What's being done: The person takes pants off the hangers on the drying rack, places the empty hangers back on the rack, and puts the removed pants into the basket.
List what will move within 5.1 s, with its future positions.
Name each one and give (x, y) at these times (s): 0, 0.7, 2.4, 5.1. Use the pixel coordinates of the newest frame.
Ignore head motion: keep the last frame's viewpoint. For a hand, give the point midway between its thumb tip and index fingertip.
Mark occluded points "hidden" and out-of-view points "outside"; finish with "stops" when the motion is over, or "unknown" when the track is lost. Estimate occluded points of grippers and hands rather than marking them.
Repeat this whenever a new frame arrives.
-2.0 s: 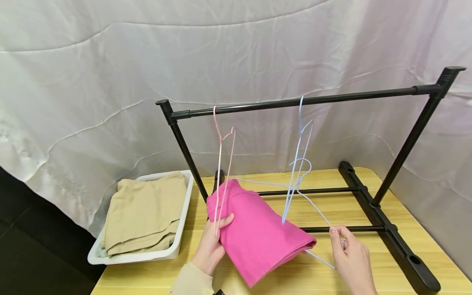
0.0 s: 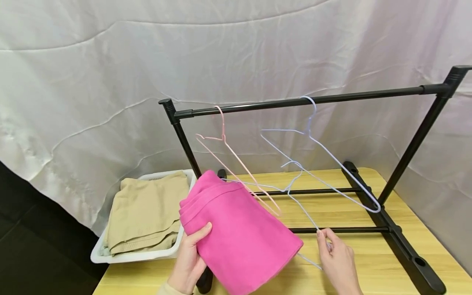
folded pink pants: (237, 234) (215, 243) hidden (140, 208)
light blue wire hanger: (288, 196) (296, 199) (339, 207) hidden
left hand: (212, 216) (201, 216) unknown
right hand: (319, 236) (327, 238) (384, 252) unknown

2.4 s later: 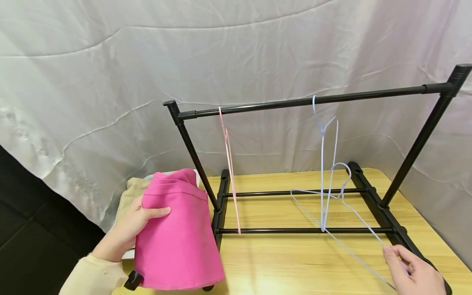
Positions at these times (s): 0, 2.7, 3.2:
light blue wire hanger: (341, 206) hidden (384, 199)

